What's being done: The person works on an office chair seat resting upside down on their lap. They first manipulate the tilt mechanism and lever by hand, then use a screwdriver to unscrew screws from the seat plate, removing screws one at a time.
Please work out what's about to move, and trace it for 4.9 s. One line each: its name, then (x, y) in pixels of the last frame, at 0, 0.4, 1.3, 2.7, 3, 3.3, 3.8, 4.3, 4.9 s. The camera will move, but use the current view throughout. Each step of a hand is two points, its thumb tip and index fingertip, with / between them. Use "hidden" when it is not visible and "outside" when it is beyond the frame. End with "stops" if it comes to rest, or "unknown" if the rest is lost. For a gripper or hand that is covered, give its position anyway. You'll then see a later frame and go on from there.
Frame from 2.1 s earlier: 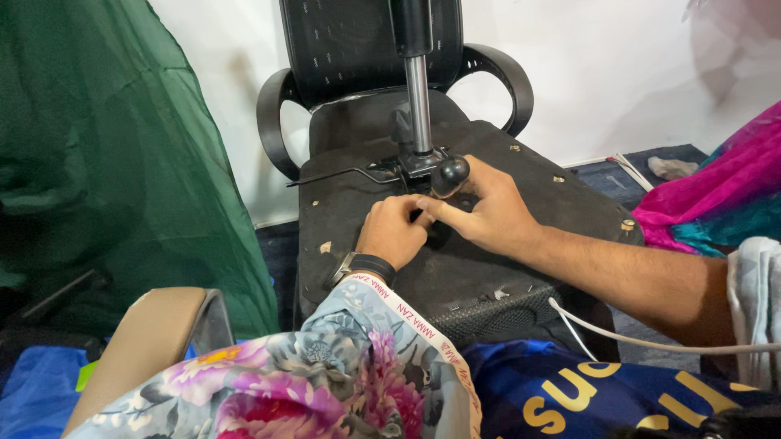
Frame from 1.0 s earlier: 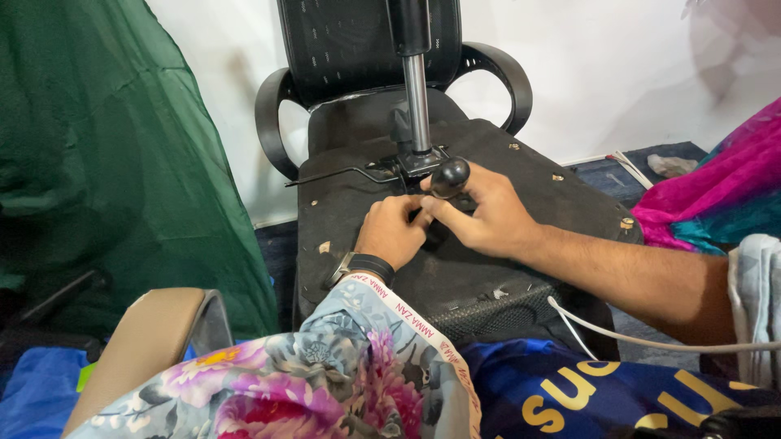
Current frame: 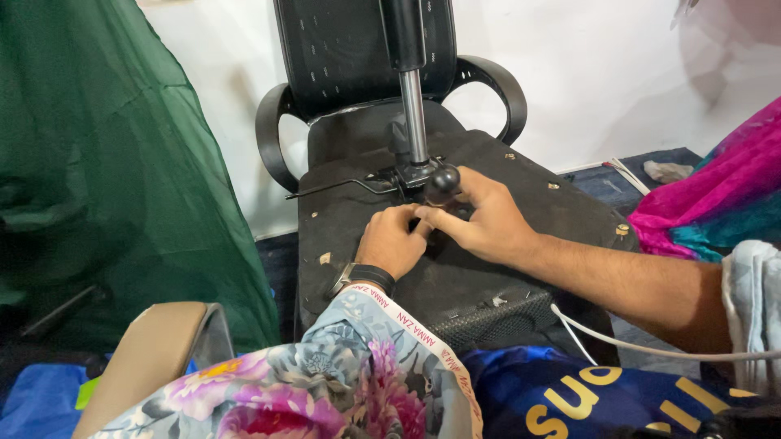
black-handled screwdriver: (441, 187) (440, 187) (452, 180) (438, 186) (446, 182) (451, 189) (459, 198) (442, 184) (438, 191)

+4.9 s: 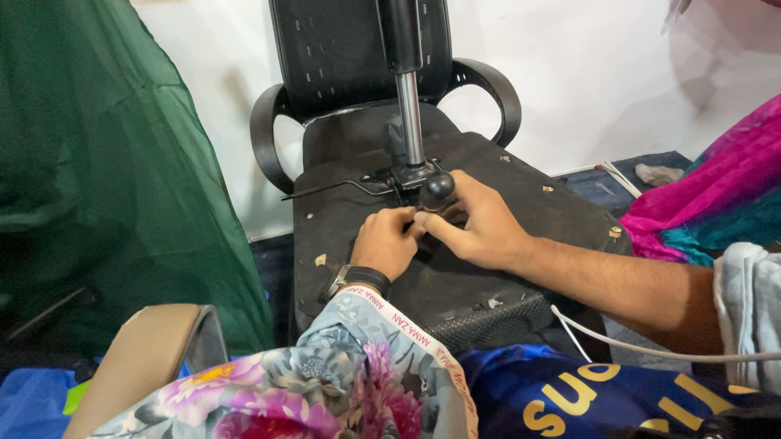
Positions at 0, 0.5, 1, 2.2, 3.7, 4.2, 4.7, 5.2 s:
black-handled screwdriver: (434, 193) (442, 194) (432, 185) (440, 191) (434, 195) (452, 194) (448, 191) (439, 184)

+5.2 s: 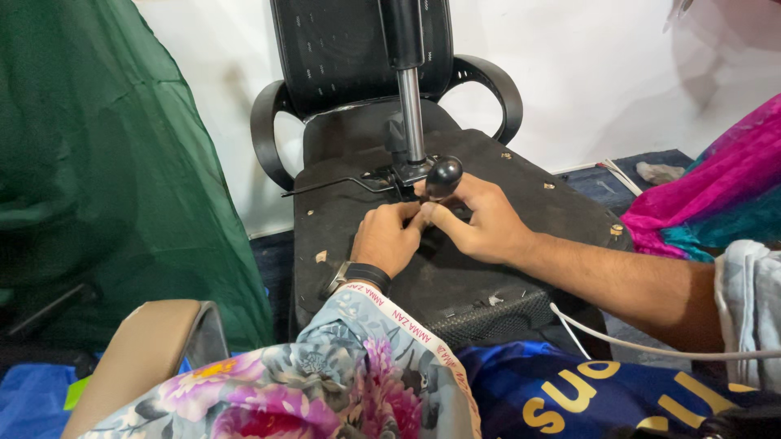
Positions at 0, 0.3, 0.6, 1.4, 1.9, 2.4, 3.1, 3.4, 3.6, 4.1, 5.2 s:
black-handled screwdriver: (441, 180) (451, 183) (455, 186) (448, 193) (442, 193) (436, 199) (438, 195) (441, 199) (433, 202) stops
left hand: (428, 209)/(423, 211) (427, 217)/(424, 215) (426, 217)/(417, 222) (422, 221)/(422, 216) (424, 221)/(424, 216) (421, 225)/(423, 217) (427, 220)/(424, 215) (417, 227)/(423, 219) stops
right hand: (427, 211)/(423, 191) (426, 210)/(432, 190) (427, 211)/(428, 201) (426, 216)/(423, 201) (425, 220)/(425, 200) (423, 222)/(418, 206) (425, 223)/(420, 198) (419, 224)/(429, 205) stops

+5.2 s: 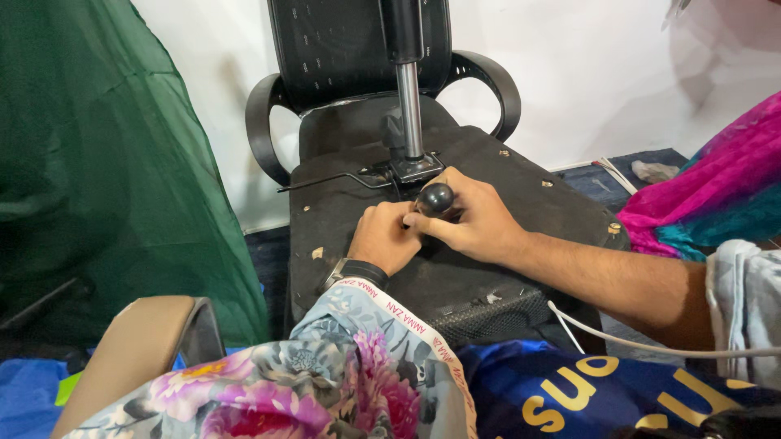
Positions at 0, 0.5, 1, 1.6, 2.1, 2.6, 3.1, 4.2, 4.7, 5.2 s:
black-handled screwdriver: (433, 201) (440, 201) (447, 195) (456, 189) (444, 186) (447, 189) (431, 194) (435, 201) (431, 221) (456, 195)
left hand: (417, 222)/(424, 216) (417, 222)/(423, 214) (427, 218)/(425, 210) (427, 216)/(428, 211) (430, 212)/(426, 210) (424, 220)/(427, 209) (425, 216)/(426, 211) (418, 223)/(425, 211) (422, 232)/(423, 219) (427, 219)/(427, 211)
right hand: (412, 222)/(425, 202) (417, 223)/(423, 201) (428, 220)/(420, 203) (425, 213)/(435, 198) (430, 217)/(424, 191) (427, 214)/(427, 197) (422, 220)/(426, 199) (420, 224)/(424, 206) (412, 238)/(418, 211) (421, 214)/(435, 202)

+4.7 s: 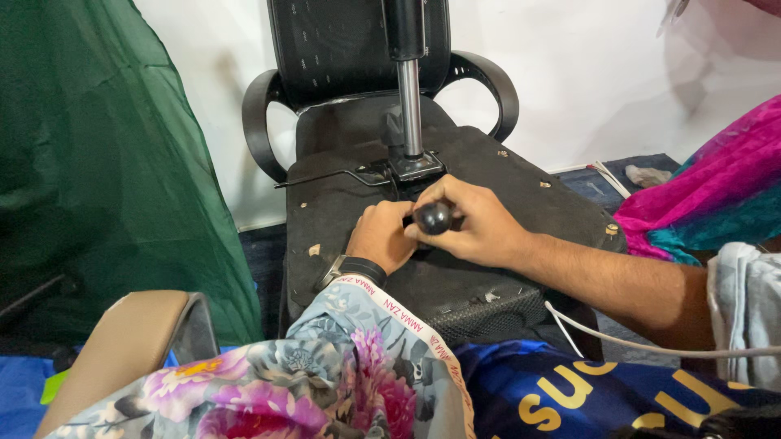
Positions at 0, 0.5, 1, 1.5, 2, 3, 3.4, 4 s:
black-handled screwdriver: (431, 218) (456, 193) (451, 198) (461, 205) (455, 214) (473, 188) (482, 188) (484, 170)
left hand: (421, 230)/(421, 217) (426, 217)/(426, 209) (432, 217)/(428, 202) (424, 218)/(429, 202) (423, 227)/(429, 208) (429, 209)/(435, 203) (431, 212)/(437, 209) (432, 203)/(420, 174)
right hand: (412, 235)/(418, 208) (420, 211)/(435, 199) (428, 215)/(418, 201) (423, 219)/(436, 196) (421, 227)/(428, 206) (435, 208)/(444, 192) (436, 203)/(451, 193) (451, 185)/(451, 174)

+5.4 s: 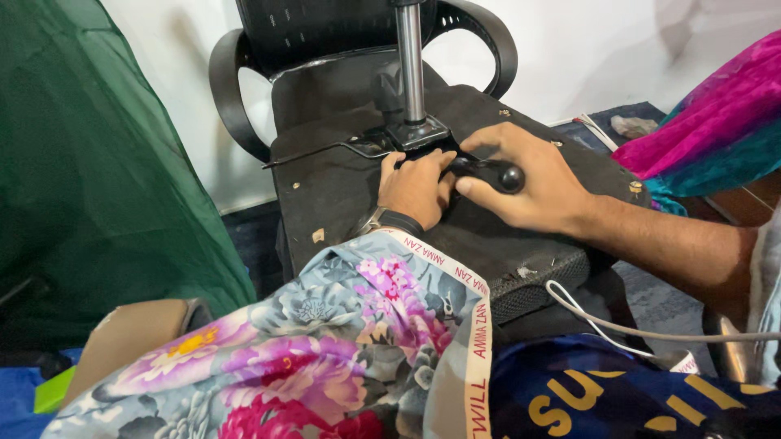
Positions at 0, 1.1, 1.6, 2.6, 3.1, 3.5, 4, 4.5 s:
black-handled screwdriver: (488, 172) (459, 182) (460, 182) (477, 170) (480, 169) (480, 171) (479, 170) hidden
right hand: (469, 189)/(474, 148) (463, 207)/(459, 163) (455, 213)/(467, 165) (380, 316)/(366, 275) outside outside outside (402, 198)/(393, 213)

